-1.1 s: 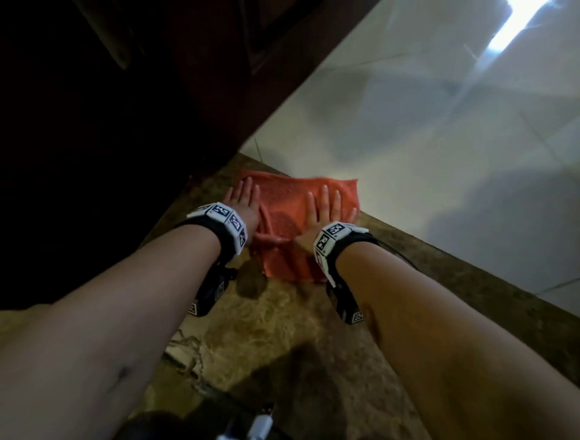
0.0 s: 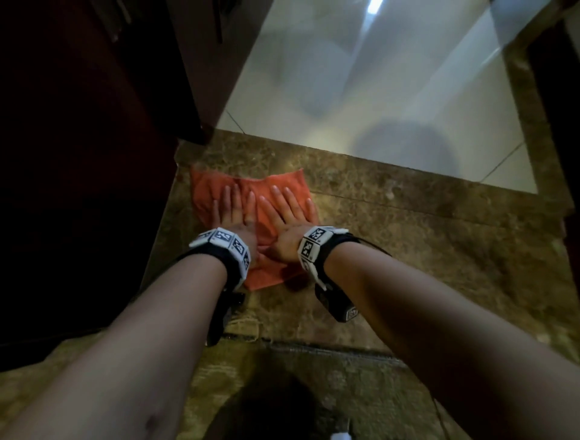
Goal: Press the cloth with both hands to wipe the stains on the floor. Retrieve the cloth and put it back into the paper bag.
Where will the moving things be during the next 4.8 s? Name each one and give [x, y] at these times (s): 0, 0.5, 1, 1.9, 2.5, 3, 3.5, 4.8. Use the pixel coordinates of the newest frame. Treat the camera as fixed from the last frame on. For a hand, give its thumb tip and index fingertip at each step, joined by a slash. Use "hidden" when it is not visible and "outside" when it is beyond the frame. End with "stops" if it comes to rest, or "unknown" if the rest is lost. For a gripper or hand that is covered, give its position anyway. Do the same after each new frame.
orange-red cloth: [256, 222] [340, 256] [474, 281] [438, 277] [442, 232] [519, 232] outside outside
left hand: [274, 253]/[247, 191] [355, 289]/[337, 222] [474, 312]/[480, 244] [434, 254]/[424, 244] [437, 200]/[455, 196] [528, 207]/[524, 198] outside outside
right hand: [254, 246]/[263, 197] [338, 281]/[347, 230] [461, 291]/[489, 257] [445, 267]/[443, 266] [442, 209]/[426, 206] [514, 230]/[517, 218] outside outside

